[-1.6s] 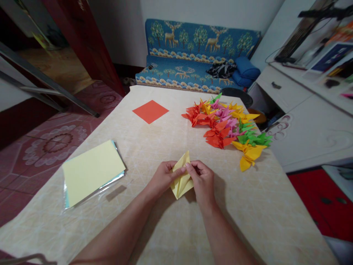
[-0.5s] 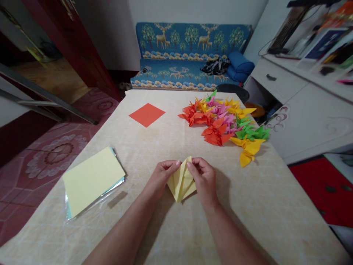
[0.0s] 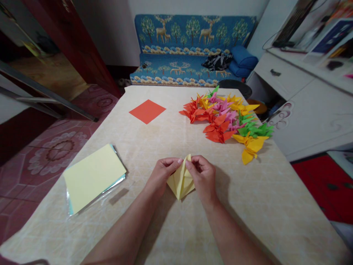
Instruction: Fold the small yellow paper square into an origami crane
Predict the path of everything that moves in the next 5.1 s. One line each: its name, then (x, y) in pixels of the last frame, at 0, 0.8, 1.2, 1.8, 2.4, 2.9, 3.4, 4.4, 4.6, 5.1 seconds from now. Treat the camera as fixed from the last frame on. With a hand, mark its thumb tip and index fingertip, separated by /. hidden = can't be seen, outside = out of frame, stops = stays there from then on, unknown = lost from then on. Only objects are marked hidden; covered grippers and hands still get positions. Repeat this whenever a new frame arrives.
pale yellow folded origami paper: (182, 179) (182, 185) (183, 187) (185, 191) (186, 191) (183, 191) (184, 191) (182, 189) stops
right hand: (187, 162)/(188, 165) (188, 164)/(186, 165) (188, 164)/(184, 164) (188, 165)/(184, 159) (187, 165)/(192, 152) (186, 165)/(189, 153) (186, 166)/(190, 154) (181, 168)/(184, 170) (182, 167)/(184, 170) (185, 166)/(186, 168)

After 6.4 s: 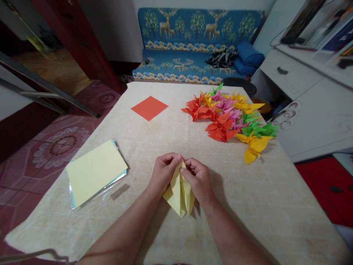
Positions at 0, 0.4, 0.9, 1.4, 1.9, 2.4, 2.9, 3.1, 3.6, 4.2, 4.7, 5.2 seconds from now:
pale yellow folded origami paper: (180, 191) (179, 194) (181, 191) (183, 188) (187, 180) (186, 181) stops
right hand: (182, 169)/(182, 171) (181, 170)/(182, 172) (183, 167)/(184, 170) (187, 163)/(189, 167) (196, 158)/(197, 161) (194, 160)/(194, 162) (189, 161)/(190, 164) stops

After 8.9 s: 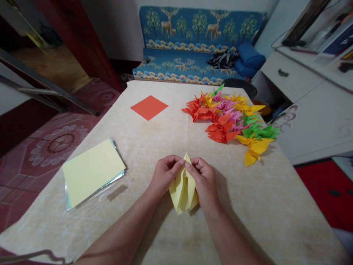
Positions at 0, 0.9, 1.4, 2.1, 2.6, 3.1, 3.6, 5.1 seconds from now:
pale yellow folded origami paper: (183, 187) (183, 195) (188, 177) (183, 181) (181, 170) (182, 166) stops
left hand: (186, 162)/(184, 166) (184, 161)/(181, 165) (182, 157)/(183, 160) (185, 163)/(186, 167) (179, 157)/(179, 157) (182, 160)/(181, 158) (184, 162)/(178, 151) (183, 184)/(190, 171)
right hand: (188, 163)/(189, 167) (183, 168)/(185, 172) (201, 158)/(201, 161) (192, 163)/(192, 165) (189, 162)/(188, 159) (190, 162)/(188, 160) (189, 162)/(190, 157) (193, 162)/(194, 165)

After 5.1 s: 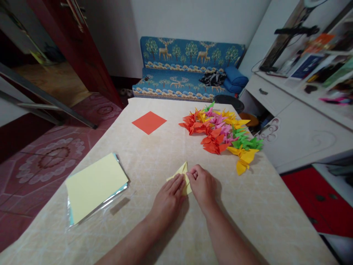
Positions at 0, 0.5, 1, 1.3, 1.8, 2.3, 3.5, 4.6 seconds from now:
pale yellow folded origami paper: (183, 178) (178, 182) (182, 183) (181, 180) (178, 184) (182, 182) (187, 166) (183, 171)
left hand: (183, 194)/(189, 181) (184, 193)/(190, 187) (182, 194)/(188, 180) (182, 193)/(187, 181) (183, 194)/(189, 186) (180, 193)/(188, 184) (179, 162)/(183, 164) (187, 194)/(195, 187)
right hand: (192, 173)/(193, 175) (170, 158)/(177, 144) (171, 152)/(179, 140) (173, 148)/(180, 136) (163, 159)/(168, 145) (168, 153)/(176, 141) (191, 173)/(192, 184) (179, 148)/(185, 137)

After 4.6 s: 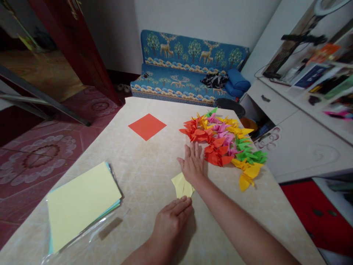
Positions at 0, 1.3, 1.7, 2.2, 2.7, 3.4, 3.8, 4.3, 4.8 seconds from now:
pale yellow folded origami paper: (183, 185) (188, 187) (188, 189) (188, 190) (186, 186) (189, 192) stops
left hand: (187, 215)/(196, 207) (178, 204)/(183, 199) (188, 212)/(192, 208) (182, 209)/(185, 205) (172, 197)/(172, 201) (176, 198)/(182, 194) (176, 199)/(183, 196) (179, 199)/(181, 193) (179, 197)/(180, 193)
right hand: (179, 158)/(186, 146) (203, 170)/(202, 166) (193, 174)/(194, 163) (187, 159)/(185, 152) (209, 181)/(208, 166) (197, 184)/(195, 177) (201, 182)/(198, 179) stops

